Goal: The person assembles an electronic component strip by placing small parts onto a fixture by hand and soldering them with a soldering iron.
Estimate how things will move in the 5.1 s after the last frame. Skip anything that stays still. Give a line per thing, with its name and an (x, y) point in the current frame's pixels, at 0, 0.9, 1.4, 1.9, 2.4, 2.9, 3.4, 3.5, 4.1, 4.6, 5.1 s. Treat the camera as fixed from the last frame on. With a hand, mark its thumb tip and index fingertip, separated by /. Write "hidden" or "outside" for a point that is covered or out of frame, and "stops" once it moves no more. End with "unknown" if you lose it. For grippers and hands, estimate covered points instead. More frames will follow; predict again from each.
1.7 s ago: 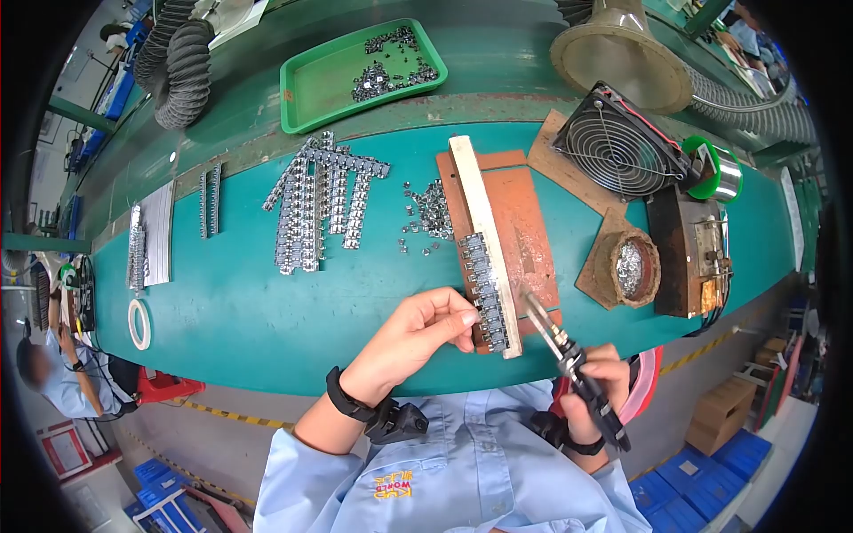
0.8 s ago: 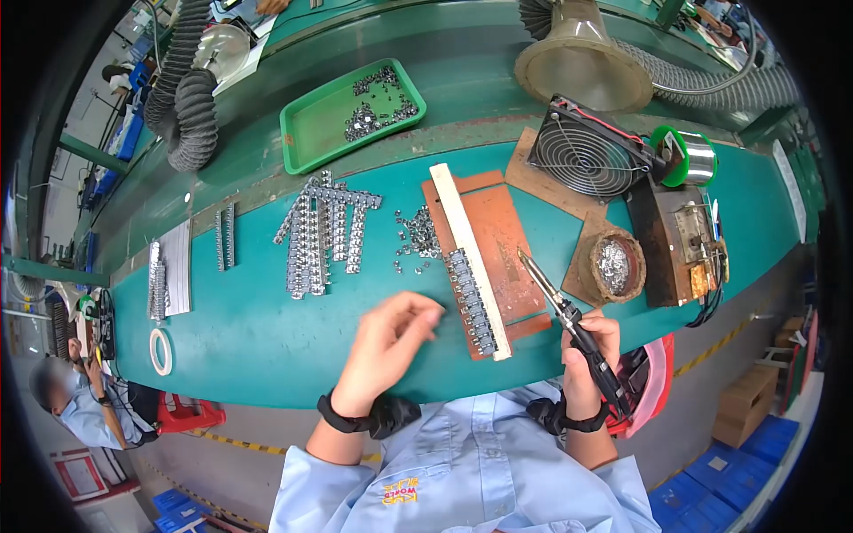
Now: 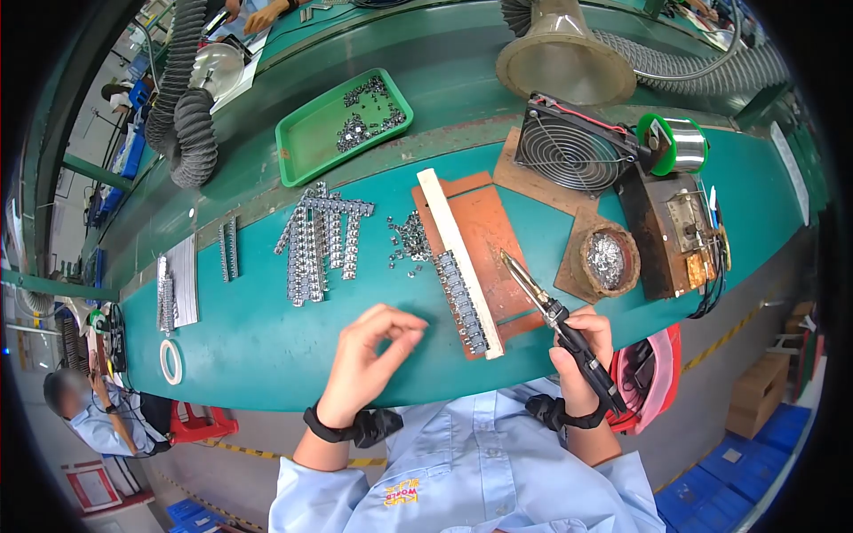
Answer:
black-handled soldering iron: (558, 320) (558, 318) (557, 318) (556, 318) (562, 357) (541, 396) (540, 394) (540, 394) (542, 398) (537, 401) (566, 350)
tiny black switch component: (425, 329) (470, 353) stops
left hand: (413, 335)/(416, 325) (461, 352)/(455, 332) stops
right hand: (548, 352)/(571, 322) (547, 354)/(571, 323) (547, 355)/(570, 324) (546, 354)/(570, 325) (554, 394)/(576, 360) (539, 433)/(556, 399) (538, 431)/(555, 398) (539, 432)/(556, 397) (541, 432)/(557, 399) (535, 437)/(555, 404) (547, 391)/(577, 357)

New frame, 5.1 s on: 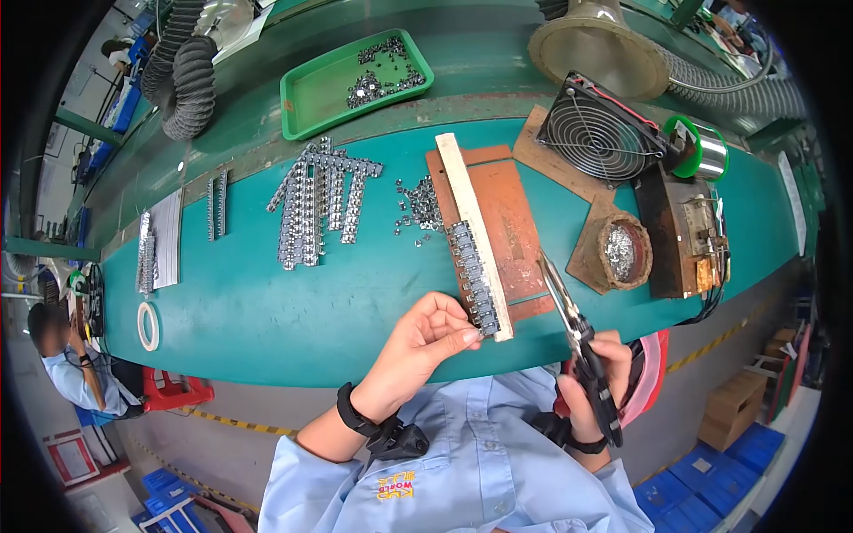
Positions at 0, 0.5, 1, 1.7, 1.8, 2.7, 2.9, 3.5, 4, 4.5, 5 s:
black-handled soldering iron: (581, 338) (563, 293) (563, 291) (563, 292) (564, 293) (561, 292) (560, 290) (564, 289) (564, 285) stops
grey circuit board strip: (473, 278) (473, 279) (479, 272) (482, 250) (482, 251) (227, 211) stops
grey circuit board strip: (343, 163) (343, 163) (343, 163) (343, 163) (343, 163) (343, 163) (343, 163) (342, 161) (321, 134) (465, 266) (471, 275)
left hand: (473, 333)/(464, 321) (472, 345)/(469, 320) (500, 339)/(491, 311) (481, 291)/(477, 265) (476, 289)/(475, 260) (215, 244)/(213, 222) (213, 232)/(211, 216) (327, 163)/(341, 151) (308, 142)/(317, 126) (451, 286)/(481, 268) (456, 296)/(487, 277)
right hand: (559, 380)/(592, 347) (546, 328)/(573, 296) (546, 326)/(575, 296) (546, 323)/(575, 299) (546, 324)/(575, 297) (553, 326)/(575, 294) (550, 323)/(573, 294) (550, 322)/(575, 294) (552, 322)/(576, 293) (548, 316)/(576, 291) (545, 314)/(573, 286)

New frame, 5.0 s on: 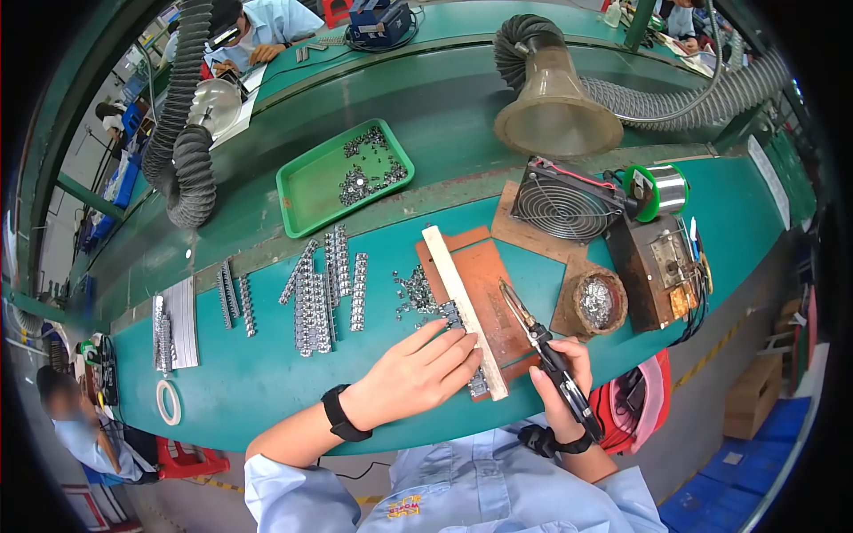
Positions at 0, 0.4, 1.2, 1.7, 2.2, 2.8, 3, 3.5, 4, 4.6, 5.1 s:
black-handled soldering iron: (541, 341) (541, 341) (540, 340) (541, 341) (542, 340) (542, 339) (543, 340) (541, 338) (542, 334) (554, 328) (524, 334)
tiny black switch component: hidden hidden hidden hidden hidden hidden hidden (397, 271) (432, 343) (435, 308) (439, 307)
left hand: (453, 369)/(477, 352) (458, 371)/(479, 354) (446, 385)/(473, 355) (456, 408)/(490, 378) (441, 376)/(475, 341) (435, 339)/(470, 311) (389, 289)/(405, 267) (385, 273)/(389, 265) (423, 345)/(427, 340) (425, 315)/(434, 310) (431, 309)/(436, 298)

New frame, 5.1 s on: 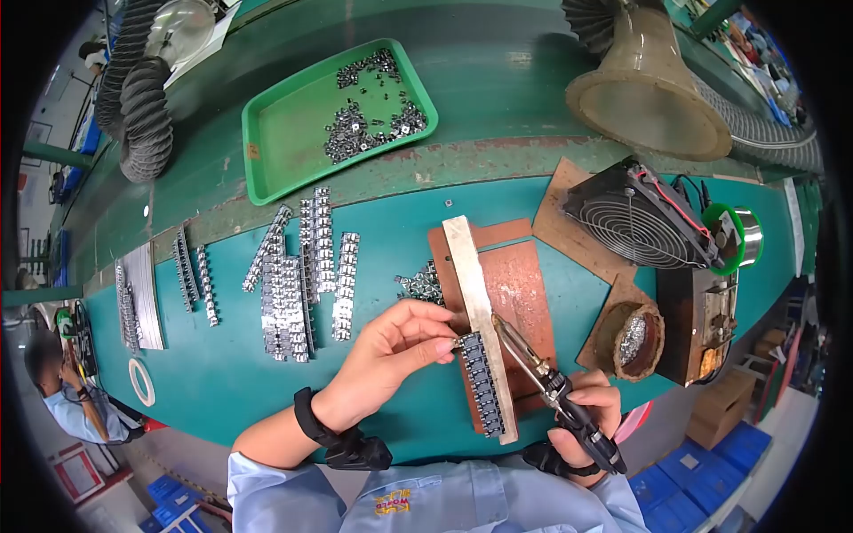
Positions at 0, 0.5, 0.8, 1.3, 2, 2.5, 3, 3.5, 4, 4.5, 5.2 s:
black-handled soldering iron: (556, 389) (551, 391) (546, 401) (533, 405) (536, 405) (536, 408) (548, 404) (563, 398) stops
tiny black switch component: hidden hidden hidden hidden hidden hidden hidden hidden (401, 335) (452, 367) (459, 356)
right hand: (543, 436)/(572, 395) (539, 438)/(569, 396) (536, 444)/(566, 404) (528, 444)/(551, 408) (532, 444)/(558, 408) (534, 446)/(556, 409) (538, 448)/(564, 409) (557, 443)/(581, 403) stops

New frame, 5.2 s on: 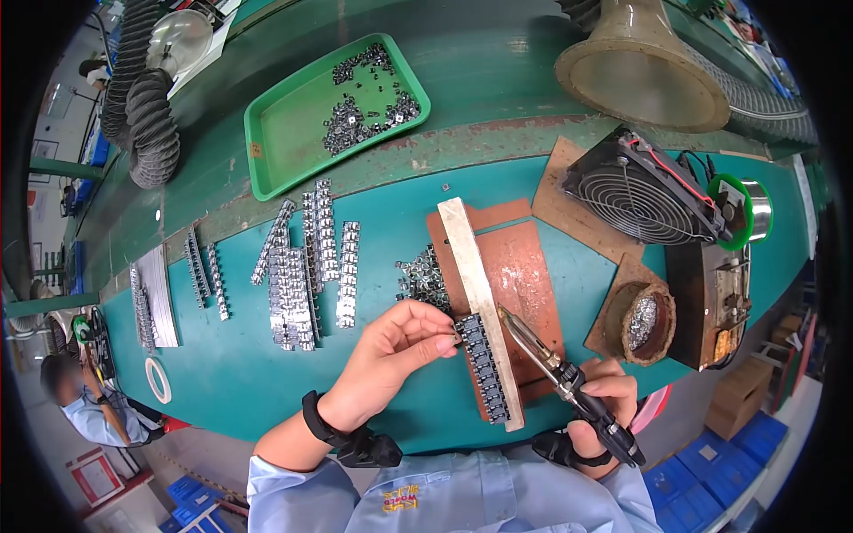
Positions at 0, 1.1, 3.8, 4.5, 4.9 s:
black-handled soldering iron: (569, 380) (557, 388) (559, 399) (582, 382) (577, 381)
right hand: (562, 428)/(587, 385) (554, 431)/(577, 393) (557, 449)/(580, 401) (583, 435)/(617, 383) (581, 435)/(614, 385)

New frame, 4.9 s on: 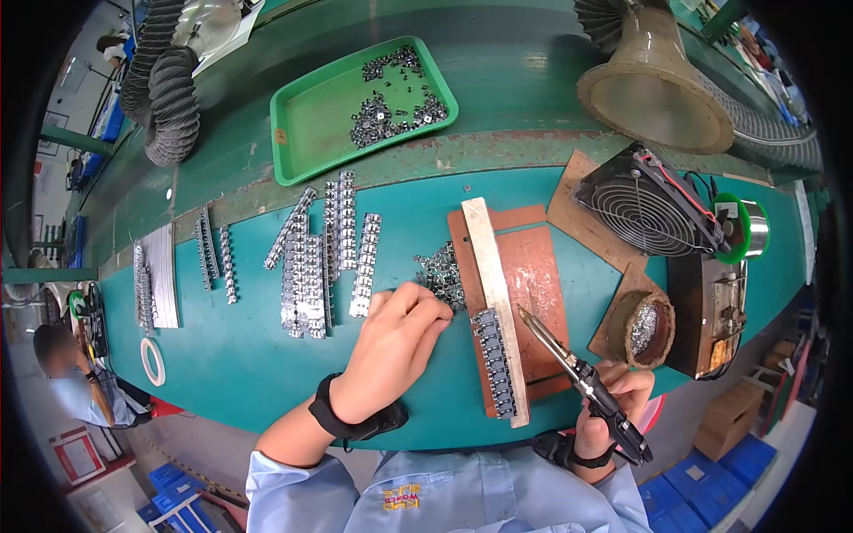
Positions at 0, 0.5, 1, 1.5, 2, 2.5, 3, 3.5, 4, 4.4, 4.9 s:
black-handled soldering iron: (585, 377) (581, 388) (578, 393) (577, 393) (577, 391) (584, 363) (522, 401) (520, 410) (515, 411) (516, 410) (579, 376)
tiny black switch component: (449, 317) (480, 340) (482, 341) (484, 342) (484, 343) (486, 392) (485, 451) (485, 460) (480, 456) (481, 454) (468, 369)
left hand: (441, 326)/(445, 317) (471, 345)/(464, 328) (474, 344)/(463, 331) (475, 345)/(463, 333) (473, 345)/(462, 332) (474, 395)/(462, 384) unknown
right hand: (589, 427)/(618, 383) (589, 430)/(618, 388) (584, 434)/(613, 394) (582, 434)/(611, 395) (582, 434)/(611, 394) (553, 413)/(593, 386) (494, 448)/(511, 439) (495, 456)/(511, 448) (498, 455)/(499, 448) (499, 456)/(503, 448) (543, 414)/(559, 401)

